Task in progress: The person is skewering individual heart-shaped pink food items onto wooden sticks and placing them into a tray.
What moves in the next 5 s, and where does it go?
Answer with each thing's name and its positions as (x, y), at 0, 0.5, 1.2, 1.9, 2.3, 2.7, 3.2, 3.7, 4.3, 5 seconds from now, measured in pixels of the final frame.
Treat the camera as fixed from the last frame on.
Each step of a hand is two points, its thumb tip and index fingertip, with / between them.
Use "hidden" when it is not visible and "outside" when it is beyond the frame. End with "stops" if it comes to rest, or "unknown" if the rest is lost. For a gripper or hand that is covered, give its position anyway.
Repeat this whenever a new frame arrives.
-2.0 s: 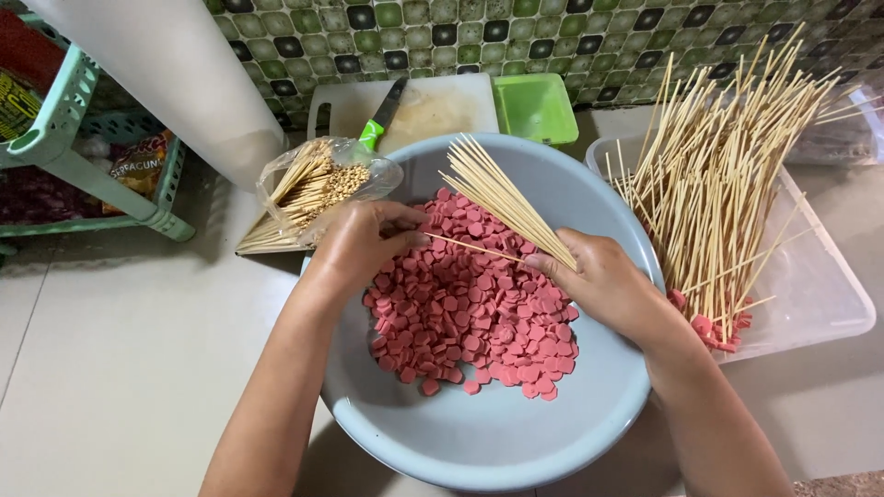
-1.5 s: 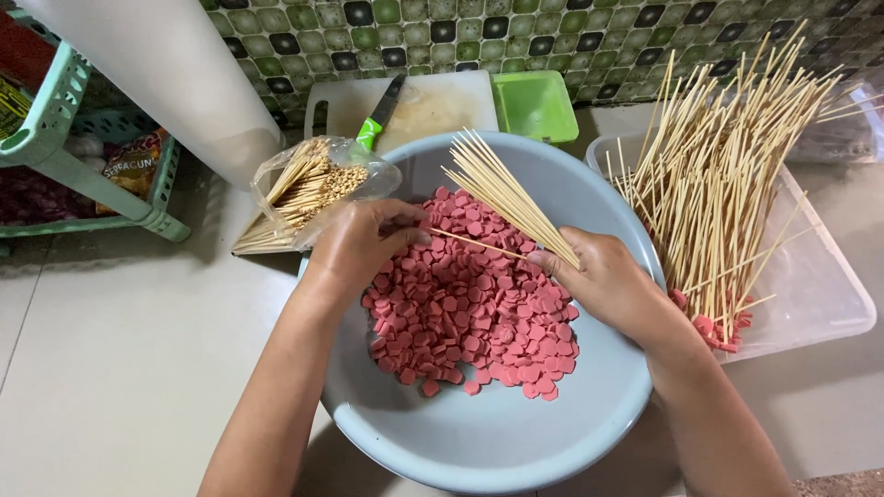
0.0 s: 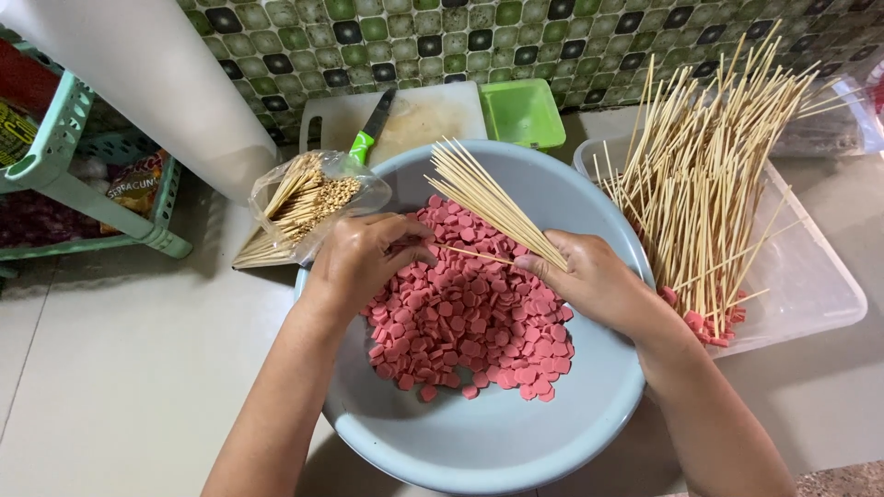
bundle of wooden skewers: (495, 204) (500, 195) (691, 96) outside outside outside (537, 157) (492, 191) (486, 205) (488, 200)
single wooden skewer: (474, 253) (476, 244) (552, 221) (848, 234) (767, 229) hidden hidden hidden hidden hidden
pink food slice: (428, 243) (428, 231) (443, 238) (737, 293) hidden hidden hidden hidden hidden hidden
pink food slice: hidden hidden hidden hidden hidden hidden hidden (423, 204) (401, 194) (401, 198)
left hand: (433, 251)/(434, 233) (409, 226)/(422, 222) (423, 244)/(426, 244) (443, 302)/(434, 276) (435, 305)/(439, 275) (434, 306)/(433, 294) (411, 294)/(419, 301) (421, 219)/(426, 191) (401, 201)/(399, 174) (400, 205)/(408, 174)
right hand: (513, 253)/(549, 276) (516, 252)/(552, 277) (671, 198)/(670, 206) outside (857, 136)/(845, 149) (869, 127)/(842, 135) (561, 248)/(557, 209) (517, 252)/(515, 254) (519, 265)/(520, 276) (523, 263)/(517, 269)

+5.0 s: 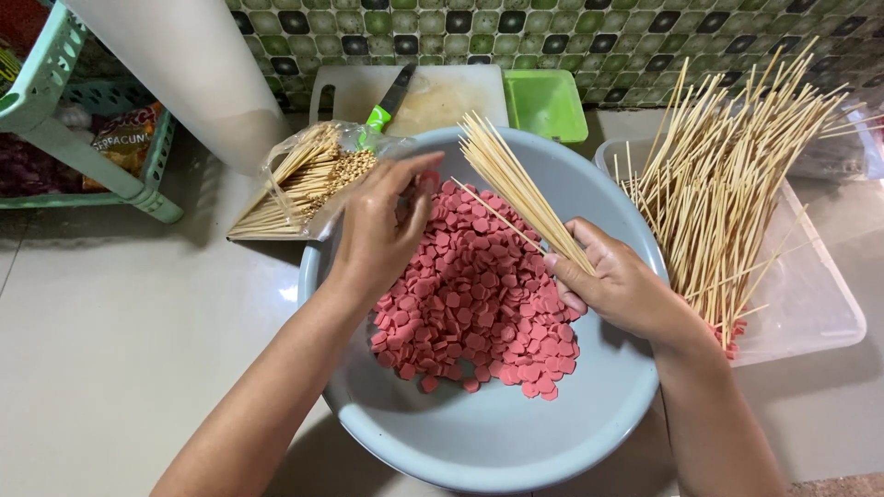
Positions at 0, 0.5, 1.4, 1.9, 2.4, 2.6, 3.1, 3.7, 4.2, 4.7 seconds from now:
bundle of wooden skewers: (519, 191) (521, 194) (518, 201) (518, 199) (519, 197) (516, 198) (514, 198) (515, 198) (519, 197) (624, 151)
single wooden skewer: (499, 215) (498, 216) (501, 226) (502, 227) (504, 224) (500, 226) (499, 228) (499, 231) (493, 223) (525, 207)
pink food slice: (428, 179) (446, 191) (450, 186) (453, 189) (450, 184) (450, 187) (453, 192) (454, 198) (436, 183) (427, 180)
left hand: (426, 187)/(438, 155) (447, 203)/(445, 189) (440, 196)/(445, 176) (442, 200)/(454, 184) (429, 184)/(451, 173) (435, 182)/(448, 174) (445, 191)/(453, 183) (442, 187)/(450, 181) (423, 180)/(430, 185) (413, 175)/(414, 187)
right hand: (551, 259)/(542, 264) (549, 262)/(540, 261) (549, 264)/(542, 266) (550, 263)/(543, 266) (550, 262)/(543, 265) (545, 266)/(540, 269) (543, 267)/(534, 270) (541, 270)/(534, 271) (543, 259)/(539, 269) (631, 247)/(625, 259)

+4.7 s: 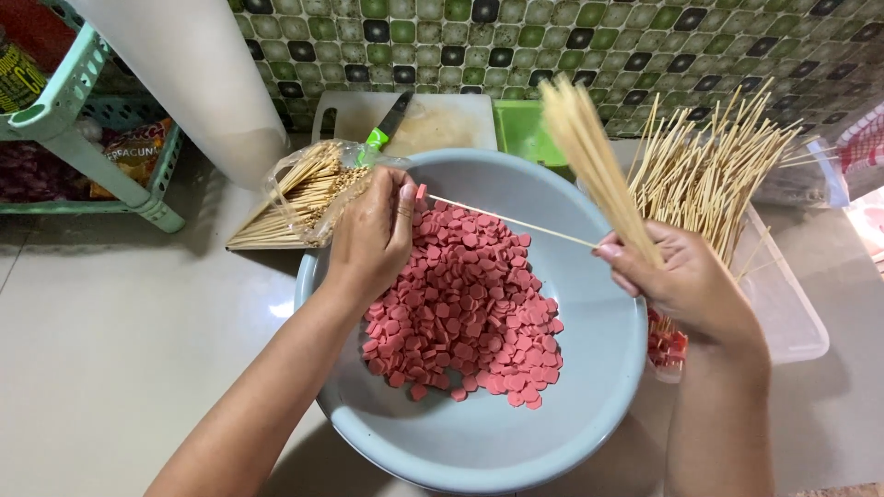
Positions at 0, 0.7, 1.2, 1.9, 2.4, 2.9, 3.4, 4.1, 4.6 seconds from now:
bundle of wooden skewers: (599, 171) (771, 111) (869, 138) outside outside (853, 164) (875, 169) (533, 182) (522, 191)
single wooden skewer: (511, 221) (587, 220) (648, 226) (800, 250) (763, 248) (735, 259) hidden hidden hidden
single wooden skewer: hidden hidden hidden hidden hidden hidden hidden (503, 210) (489, 223)
pink food slice: (421, 193) (470, 240) (533, 255) (680, 279) (673, 290) (669, 312) hidden hidden hidden
left hand: (409, 188)/(409, 199) (457, 242)/(454, 247) (475, 275)/(477, 258) (450, 308)/(473, 269) (452, 305)/(475, 265) (450, 305)/(473, 266) (452, 303)/(475, 267) (453, 281)/(459, 263) (470, 286)/(463, 264)
right hand: (606, 258)/(601, 269) (697, 190)/(712, 206) (790, 181)/(786, 200) outside (874, 192)/(866, 208) (821, 189)/(811, 198) (843, 183)/(839, 169) (561, 255)/(553, 266) (538, 249)/(544, 281)

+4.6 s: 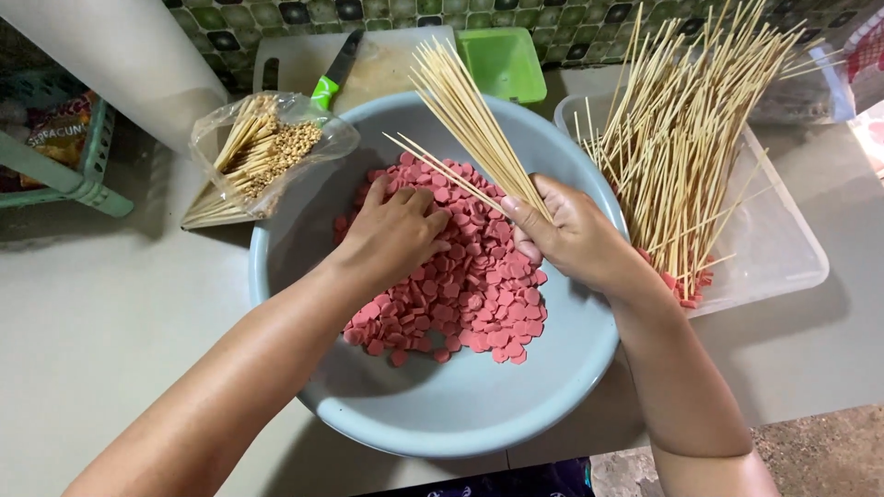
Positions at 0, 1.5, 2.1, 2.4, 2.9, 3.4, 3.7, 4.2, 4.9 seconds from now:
bundle of wooden skewers: (478, 131) (478, 147) (473, 151) stops
left hand: (444, 244)/(436, 222) (363, 169)/(369, 155) (352, 148)/(360, 136) (359, 152)/(366, 137) (361, 160)/(370, 139) (359, 159)/(368, 139) (356, 150)/(366, 137) (359, 157)/(368, 138) (350, 149)/(368, 141)
right hand: (502, 197)/(511, 232) (505, 217)/(503, 230) (495, 220)/(510, 246) stops

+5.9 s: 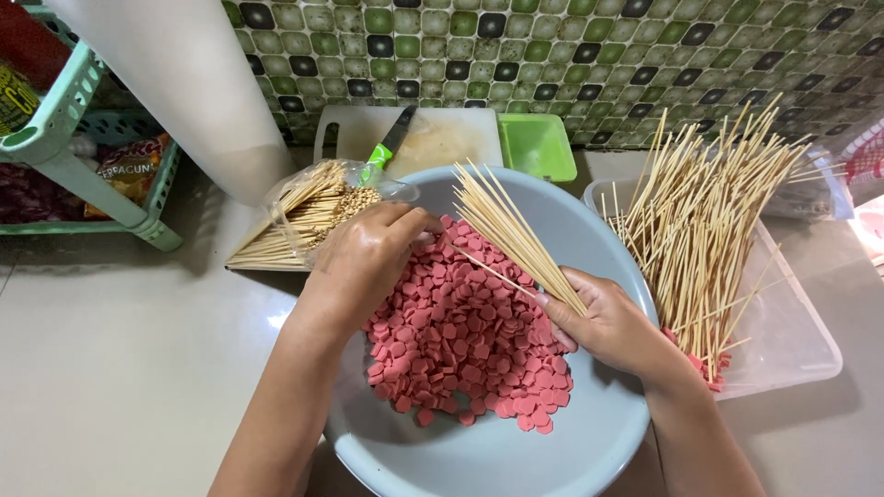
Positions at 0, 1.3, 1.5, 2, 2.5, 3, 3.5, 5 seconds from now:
bundle of wooden skewers: (515, 239) (561, 225) (645, 198) (756, 144) outside outside (830, 153) (503, 244)
single wooden skewer: (493, 271) (515, 261) (546, 257) (589, 294) (816, 297) (766, 266) hidden hidden
pink food slice: (443, 239) (443, 232) (446, 237) (491, 341) (715, 357) (678, 316) hidden hidden
left hand: (422, 230)/(430, 231) (423, 223)/(416, 233) (434, 231)/(426, 237) (467, 341)/(475, 350) (445, 309)/(445, 289) (441, 308)/(440, 287) (434, 305)/(429, 284) (432, 334)/(434, 309)
right hand: (538, 299)/(549, 323) (592, 303)/(580, 296) (657, 288)/(649, 281) (701, 236)/(701, 246) outside outside/(878, 192) (790, 200)/(781, 205) (540, 310)/(533, 307)

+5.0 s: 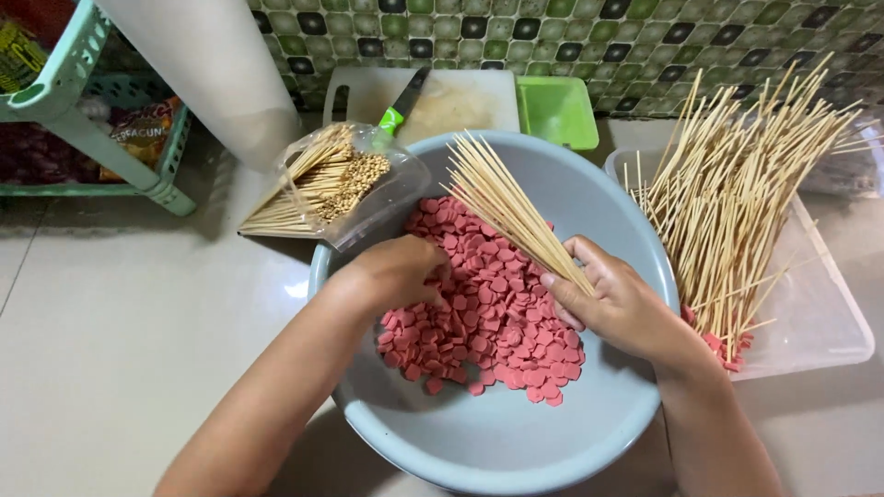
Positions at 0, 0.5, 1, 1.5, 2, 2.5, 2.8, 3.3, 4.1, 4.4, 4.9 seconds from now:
bundle of wooden skewers: (514, 213) (514, 223) (529, 211) (540, 197) (540, 198) (541, 198) (538, 203) (535, 209) (809, 110) outside outside
single wooden skewer: hidden (493, 243) (496, 236) (504, 229) (509, 232) (514, 235) (513, 240) (515, 247) (616, 224) (722, 241) (791, 254)
pink food slice: hidden hidden hidden (453, 188) (464, 193) (468, 198) (463, 206) (467, 213) (502, 248) (607, 291) hidden
left hand: (440, 304)/(442, 280) (443, 305)/(434, 301) (459, 238)/(455, 223) (452, 204)/(454, 188) (454, 205)/(461, 187) (449, 202)/(466, 191) (458, 208)/(457, 201) (463, 210)/(462, 208) (489, 250)/(491, 250) (503, 288)/(499, 290) (468, 309)/(477, 278)
right hand: (550, 281)/(543, 278) (551, 285)/(541, 284) (547, 274)/(555, 295) (558, 260)/(559, 285) (557, 261)/(564, 288) (555, 260)/(563, 287) (554, 263)/(560, 286) (552, 269)/(557, 291) (750, 189)/(750, 217) (878, 170)/(867, 195) outside

